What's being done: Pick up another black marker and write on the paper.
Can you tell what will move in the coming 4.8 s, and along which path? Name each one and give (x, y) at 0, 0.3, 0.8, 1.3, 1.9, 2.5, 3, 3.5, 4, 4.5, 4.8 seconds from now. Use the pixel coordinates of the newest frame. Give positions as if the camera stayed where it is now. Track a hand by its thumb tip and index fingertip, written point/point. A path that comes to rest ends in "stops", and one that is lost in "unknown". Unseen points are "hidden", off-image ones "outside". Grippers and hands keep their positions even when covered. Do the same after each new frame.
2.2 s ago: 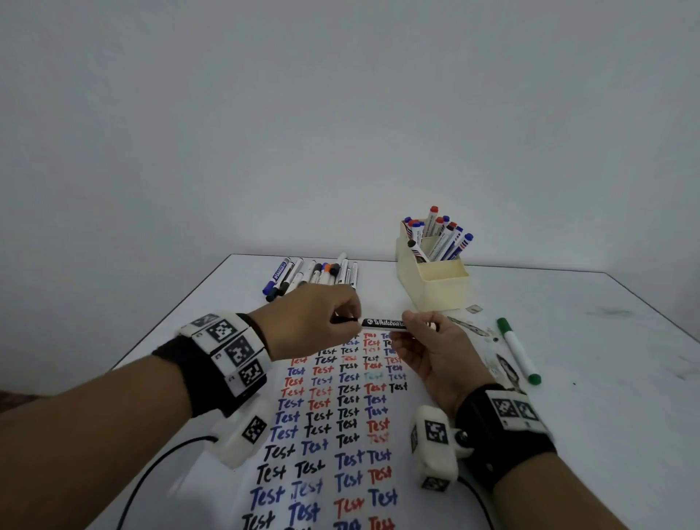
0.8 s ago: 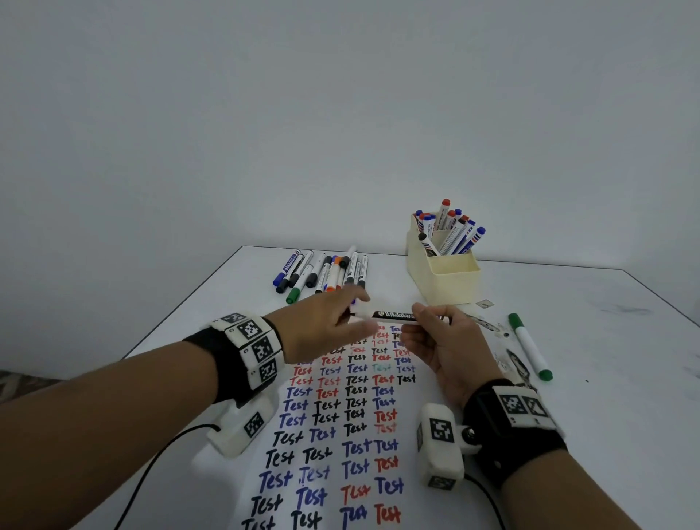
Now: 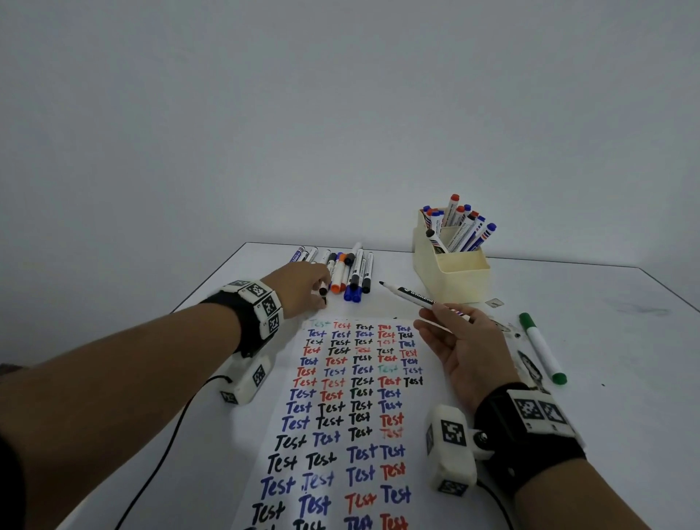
black whiteboard marker: (424, 303) (420, 304) (440, 313) (468, 345) (460, 360) (456, 362) (462, 362) (464, 362) (468, 361) (477, 351) (440, 299)
black marker cap: (323, 290) (319, 295) (314, 304) stops
left hand: (328, 300)/(327, 285) (334, 341)/(335, 297) (305, 409)/(321, 327) (310, 411)/(320, 328) stops
right hand: (438, 304)/(438, 305) (433, 307)/(438, 305) (453, 303)/(444, 306) (436, 355)/(444, 346) (421, 374)/(434, 369) (418, 376)/(431, 373) (426, 375)/(438, 374) (431, 376)/(442, 376) (437, 377)/(446, 376) (442, 359)/(448, 360) (402, 304)/(410, 301)

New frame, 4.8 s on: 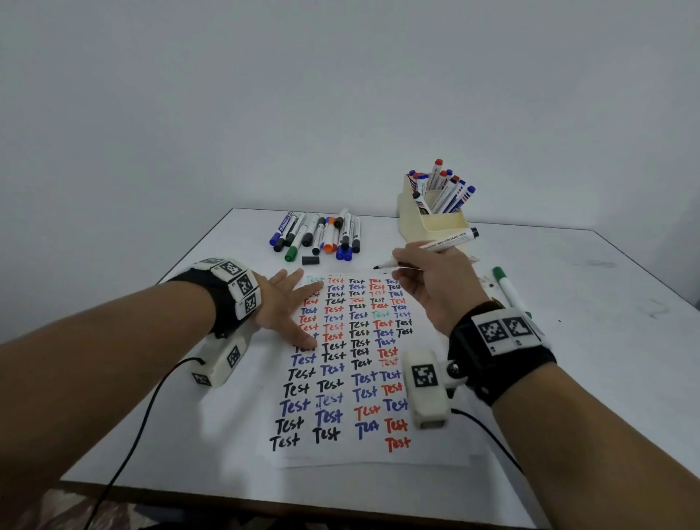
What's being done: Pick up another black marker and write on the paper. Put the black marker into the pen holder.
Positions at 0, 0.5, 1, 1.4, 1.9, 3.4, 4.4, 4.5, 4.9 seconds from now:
black whiteboard marker: (430, 248) (437, 268) (425, 268) (421, 266) (408, 265) (396, 267) (465, 178) (464, 172) (444, 186)
black marker cap: (311, 260) (311, 260) (313, 259) (316, 259) (333, 257) (355, 265) (434, 202) (436, 202) hidden
left hand: (314, 351)/(318, 285) (313, 350)/(320, 283) (321, 289)/(311, 259) (315, 262)/(315, 267) (335, 263)/(340, 255) (357, 289)/(352, 248) (327, 328)/(312, 275) stops
right hand: (396, 253)/(402, 250) (415, 262)/(417, 261) (411, 261)/(405, 263) (410, 262)/(410, 260) (408, 264)/(404, 259) (402, 264)/(396, 260) (465, 171)/(480, 156) (473, 162)/(484, 142) (455, 163)/(458, 155)

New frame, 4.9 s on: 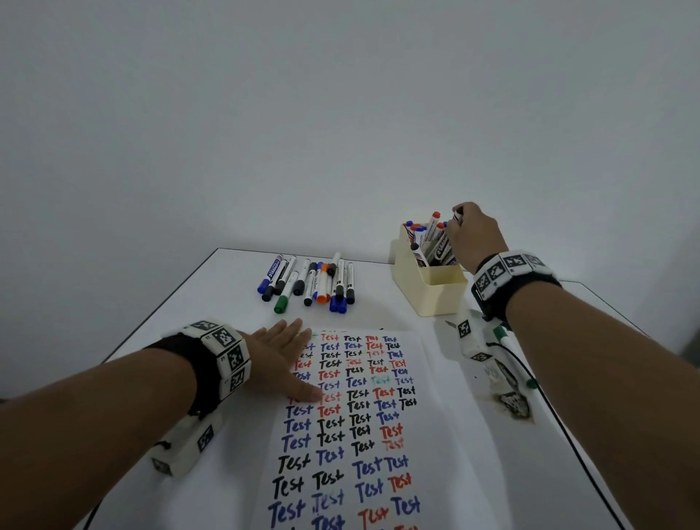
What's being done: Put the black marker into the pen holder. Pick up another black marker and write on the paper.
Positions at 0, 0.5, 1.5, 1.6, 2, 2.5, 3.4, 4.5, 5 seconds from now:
black whiteboard marker: (340, 280) (340, 280) (343, 287) (342, 287) (352, 261) (393, 320) (400, 311) (411, 340) (418, 338)
white marker with black cap: (350, 284) (350, 284) (356, 289) (357, 289) (359, 291) (387, 292) stops
black marker cap: hidden hidden hidden hidden (345, 260) (425, 319) (396, 345) (367, 340) (378, 343)
left hand: (321, 397)/(306, 330) (321, 399)/(307, 331) (318, 400)/(309, 331) (318, 399)/(308, 331) (317, 399)/(307, 330) (321, 397)/(306, 329) (325, 398)/(307, 331) (387, 350)/(381, 345) (401, 343)/(381, 356)
right hand: (455, 219)/(457, 211) (439, 240)/(433, 211) (345, 294)/(330, 283) (344, 294)/(330, 284) (344, 266)/(347, 263) (421, 328)/(422, 319) (398, 320)/(404, 316) (418, 344)/(418, 336) (426, 335)/(412, 338)

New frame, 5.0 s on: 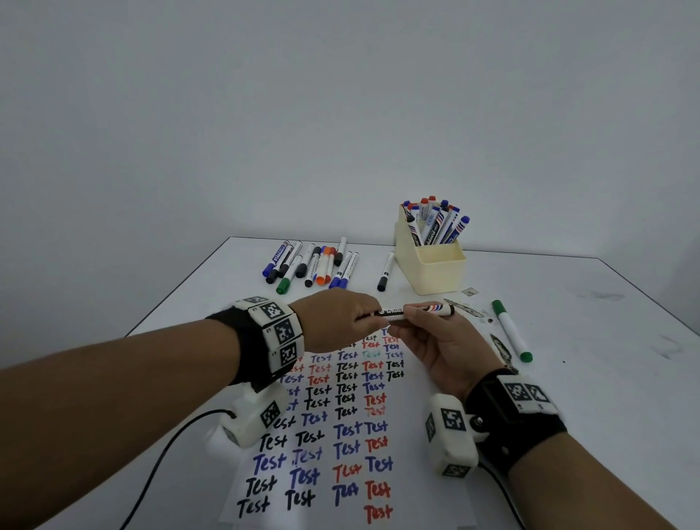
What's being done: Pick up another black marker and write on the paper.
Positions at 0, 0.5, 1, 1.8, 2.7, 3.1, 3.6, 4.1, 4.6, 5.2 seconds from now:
black whiteboard marker: (405, 313) (407, 314) (417, 311) (436, 312) (440, 349) (438, 353) (439, 355) (442, 354) (446, 354) (445, 348)
black marker cap: (364, 317) (326, 305) (296, 296) (289, 303) stops
left hand: (386, 317)/(368, 330) (382, 320)/(366, 328) (298, 298)/(299, 293) (323, 376)/(325, 314) (320, 385)/(317, 320) stops
right hand: (409, 309)/(398, 312) (406, 313)/(401, 313) (416, 307)/(411, 307) (430, 298)/(418, 305) (401, 364)/(412, 361) (402, 366)/(414, 367) (400, 370)/(411, 368) (404, 371)/(415, 370) (409, 370)/(420, 370) (416, 363)/(423, 361)

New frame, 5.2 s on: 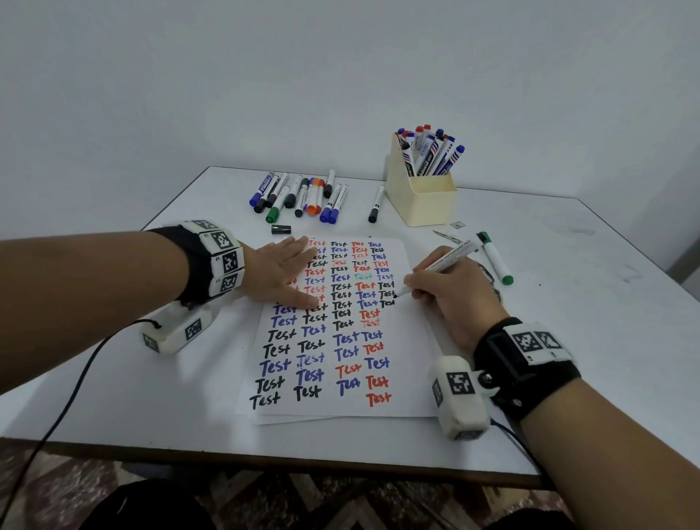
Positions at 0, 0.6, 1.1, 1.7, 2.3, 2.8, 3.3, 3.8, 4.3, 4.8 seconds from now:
black whiteboard marker: (439, 267) (430, 207) (401, 238) (384, 232) (389, 233) (384, 232) (378, 234) (406, 199) (442, 128) (421, 154)
black marker cap: (281, 229) (281, 229) (293, 229) (307, 229) (332, 231) (340, 231) (339, 230) (366, 210) (421, 155) hidden
left hand: (320, 306)/(311, 249) (318, 307)/(313, 250) (324, 276)/(320, 246) (305, 232)/(312, 230) (330, 234)/(337, 231) (326, 228)/(339, 234) (348, 242)/(344, 225) (324, 288)/(313, 234) stops
right hand: (411, 282)/(417, 279) (395, 209)/(402, 206) (389, 239)/(393, 227) (391, 232)/(392, 224) (392, 234)/(395, 227) (388, 231)/(391, 226) (389, 232)/(388, 229) (416, 189)/(421, 178) (457, 109)/(459, 86) (431, 150)/(427, 136)

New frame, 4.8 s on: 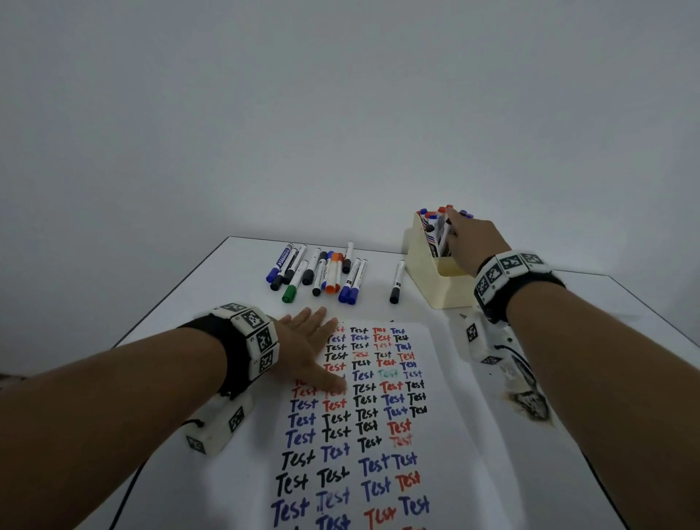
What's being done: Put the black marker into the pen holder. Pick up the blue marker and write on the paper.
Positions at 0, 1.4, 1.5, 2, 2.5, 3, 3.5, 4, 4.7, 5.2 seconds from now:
blue whiteboard marker: (279, 262) (279, 262) (283, 259) (269, 259) (310, 248) (398, 324) (413, 322) (426, 317) (427, 317) (441, 315)
blue marker cap: hidden (276, 271) (275, 272) (259, 270) (284, 264) (356, 329) (350, 313) (344, 299) (320, 307) (319, 312)
left hand: (342, 390)/(332, 320) (273, 276)/(275, 262) (271, 279)/(279, 261) (262, 275)/(260, 270) (286, 265)/(290, 249) (364, 331)/(382, 315) (401, 327)/(386, 333) (343, 304)/(349, 295) (336, 313)/(334, 296) (323, 408)/(327, 337)
right hand: (456, 232)/(450, 217) (363, 399)/(376, 335) (363, 400)/(376, 336) (361, 401)/(374, 335) (362, 371)/(389, 316) (422, 300)/(405, 329) (432, 310)/(407, 337) (449, 302)/(418, 328) (452, 302)/(426, 320) (459, 302)/(435, 310)

